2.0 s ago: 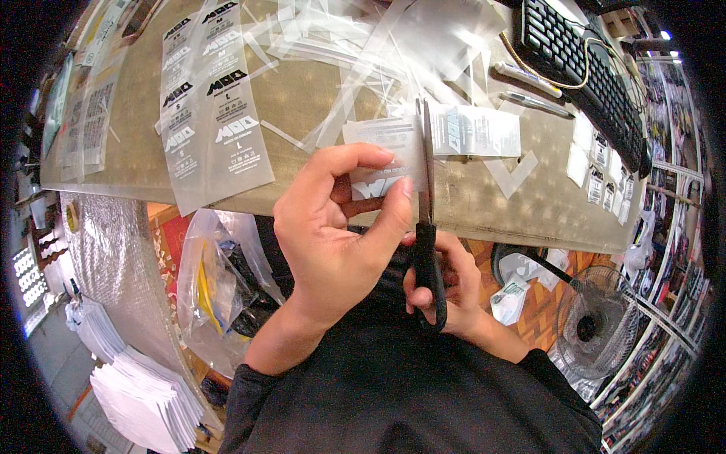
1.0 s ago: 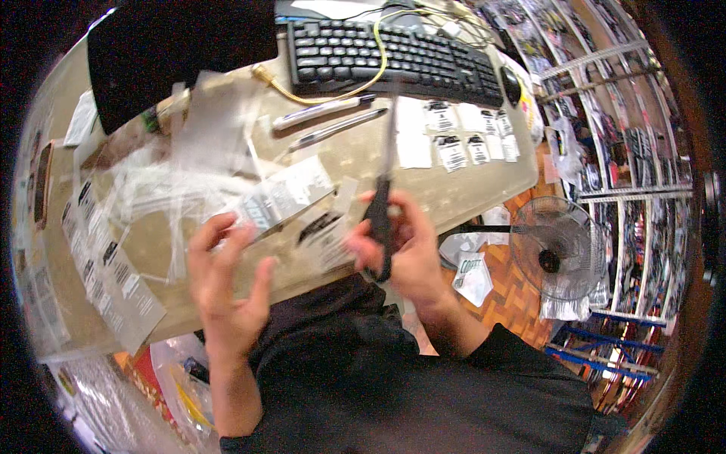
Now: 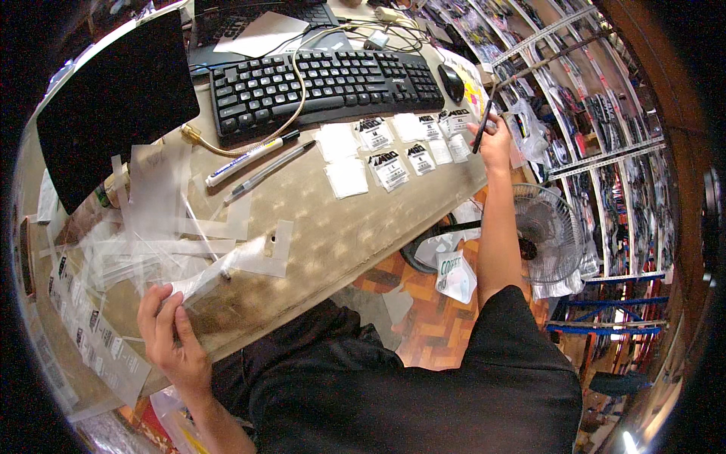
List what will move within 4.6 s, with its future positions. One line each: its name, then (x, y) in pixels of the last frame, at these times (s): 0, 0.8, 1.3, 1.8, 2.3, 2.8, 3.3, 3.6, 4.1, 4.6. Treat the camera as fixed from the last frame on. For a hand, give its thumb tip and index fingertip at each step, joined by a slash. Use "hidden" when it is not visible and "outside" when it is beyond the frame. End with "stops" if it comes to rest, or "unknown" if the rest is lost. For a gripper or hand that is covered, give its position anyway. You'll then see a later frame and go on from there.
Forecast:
black-handled scissors: (488, 111) (483, 128) (266, 329) (241, 348) (235, 323) (261, 246) (281, 370) (245, 356) stops
translucent strip of XL labels: (221, 270) (154, 247) (148, 290) (147, 310) (164, 302) (196, 319) (175, 327) (186, 334) stops
left hand: (177, 311)/(176, 298) (148, 311)/(136, 287) (165, 337)/(139, 314) (174, 341)/(141, 329) (188, 333)/(156, 320) (210, 348)/(169, 338) (184, 338)/(155, 330) (194, 344)/(163, 334) stops
right hand: (469, 125)/(483, 116) (457, 134)/(465, 123) (284, 386)/(269, 340) (268, 402)/(245, 353) (258, 379)/(240, 330) (244, 313)/(245, 260) (310, 414)/(281, 378) (268, 410)/(245, 360) (261, 407)/(239, 355) (261, 408)/(241, 356)

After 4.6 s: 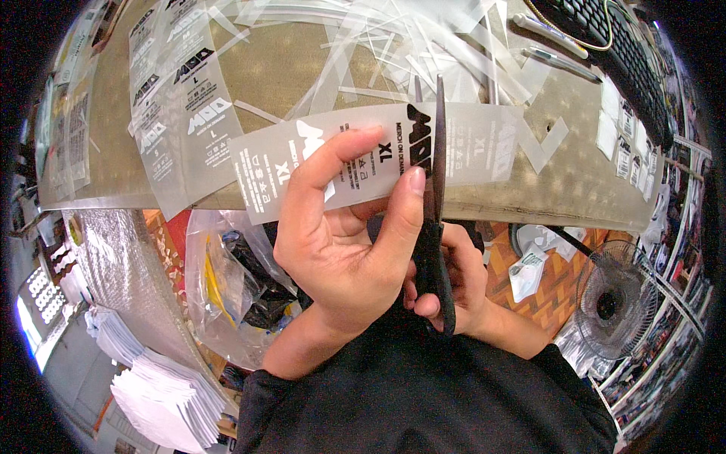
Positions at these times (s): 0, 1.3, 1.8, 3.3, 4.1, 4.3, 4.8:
black-handled scissors: (432, 224) (488, 210) (575, 203) (514, 188) (463, 241) stops
translucent strip of XL labels: (377, 157) (309, 86) (108, 61) stops
small XL label with white logo: hidden (449, 125) (449, 125) (420, 181) (408, 161) (413, 167) (413, 166)
left hand: (405, 176)/(361, 126) (393, 180)/(344, 86) (421, 134)/(426, 88) (364, 189)/(402, 173) (434, 185)/(398, 114) (437, 196)/(406, 123) (442, 203)/(406, 120)
right hand: (405, 314)/(412, 226) (462, 282)/(460, 216) (552, 257)/(539, 199) (478, 278)/(481, 196) (454, 337)/(441, 242) (460, 335)/(441, 241) (447, 337)/(442, 244)

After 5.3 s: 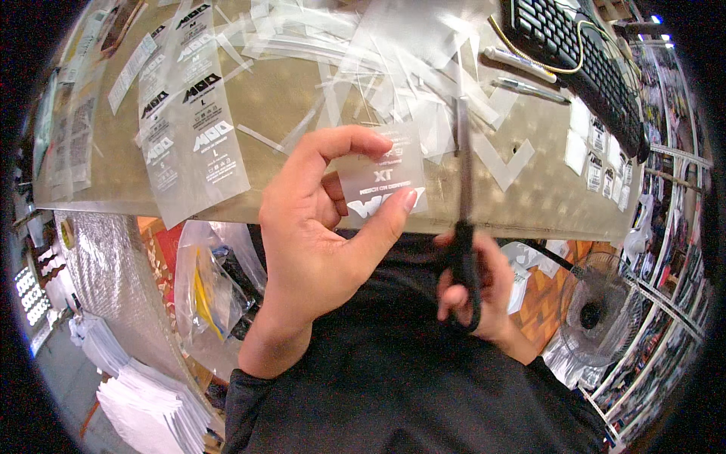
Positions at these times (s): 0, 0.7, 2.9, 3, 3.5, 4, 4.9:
black-handled scissors: (464, 227) (534, 151) stops
small XL label with white logo: (382, 173) (99, 107) hidden hidden hidden hidden hidden
left hand: (406, 198)/(377, 135) (111, 93)/(110, 87) unknown

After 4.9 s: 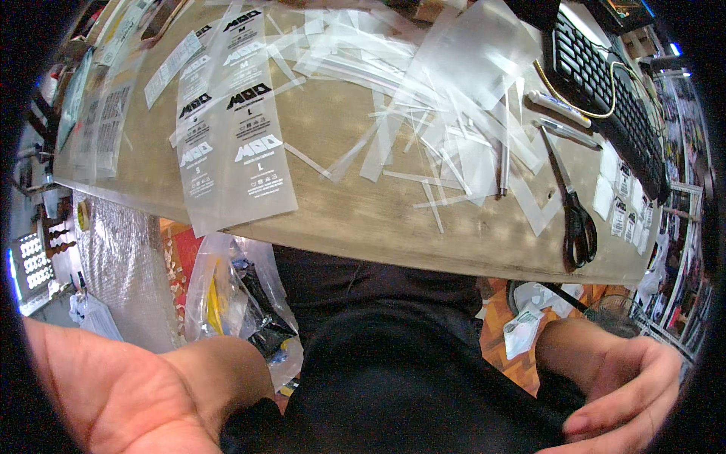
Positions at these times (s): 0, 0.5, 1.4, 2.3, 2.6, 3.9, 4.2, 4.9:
black-handled scissors: (569, 196) (569, 196) (569, 196) (569, 196) (569, 196) (575, 261) (478, 298) (450, 282)
small XL label with white logo: hidden hidden hidden (201, 305) (360, 244) (385, 196) (390, 193) (395, 195)
right hand: (555, 448)/outside outside outside (447, 324)/(474, 324) (452, 297)/(473, 307) (543, 321)/(561, 262) (481, 376)/(458, 272) (441, 371)/(439, 252)

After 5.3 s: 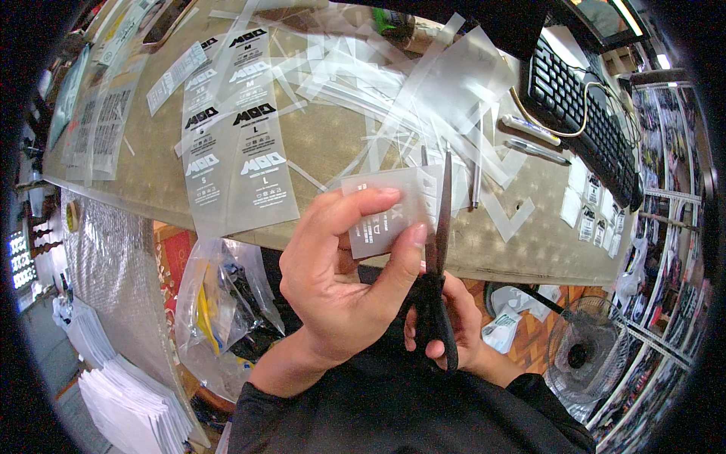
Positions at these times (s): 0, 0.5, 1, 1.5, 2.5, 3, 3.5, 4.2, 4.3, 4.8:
black-handled scissors: (433, 276) (432, 278) (430, 270) (474, 249) (459, 281) (454, 279) (451, 281) (540, 233) (547, 225) (576, 202)
small XL label with white logo: (390, 212) (392, 212) (395, 205) (400, 231) (416, 212) (415, 218) (414, 221) (446, 245) (454, 253) (478, 232)
left hand: (411, 237)/(382, 194) (412, 239)/(382, 192) (411, 230)/(375, 178) (405, 225)/(388, 192) (414, 229)/(404, 206) (421, 233)/(408, 210) (423, 233)/(410, 209) (444, 260)/(418, 173) (450, 275)/(430, 184) (441, 275)/(434, 223)
right hand: (419, 354)/(421, 258) (412, 352)/(420, 264) (412, 339)/(426, 258) (456, 304)/(466, 237) (452, 343)/(433, 275) (440, 342)/(431, 277) (431, 344)/(433, 278) (486, 283)/(508, 225) (486, 273)/(515, 215) (504, 240)/(541, 193)

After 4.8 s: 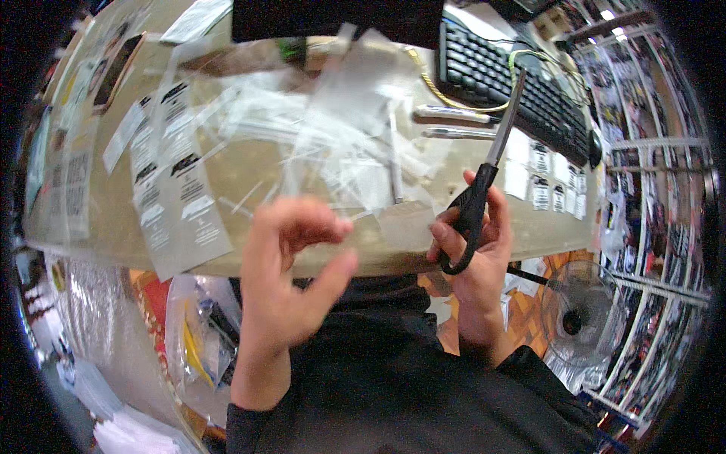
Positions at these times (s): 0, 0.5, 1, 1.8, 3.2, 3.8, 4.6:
black-handled scissors: (487, 173) (622, 225) (593, 166) (628, 194) (428, 274) (385, 313) (385, 310)
translucent strip of XL labels: (124, 136) (124, 136) (124, 136) (124, 136) (320, 214) (344, 256) (351, 264)
small XL label with white logo: (406, 226) (595, 205) hidden hidden hidden hidden hidden
left hand: (359, 273)/(333, 227) outside outside (183, 255)/(158, 240) (297, 264)/(302, 244) (338, 273)/(318, 246) (344, 295)/(320, 258)
right hand: (434, 228)/(467, 173) (604, 220)/(619, 218) (578, 173)/(592, 165) (612, 195)/(622, 191) (421, 338)/(421, 270) (391, 371)/(374, 308) (388, 373)/(372, 307)

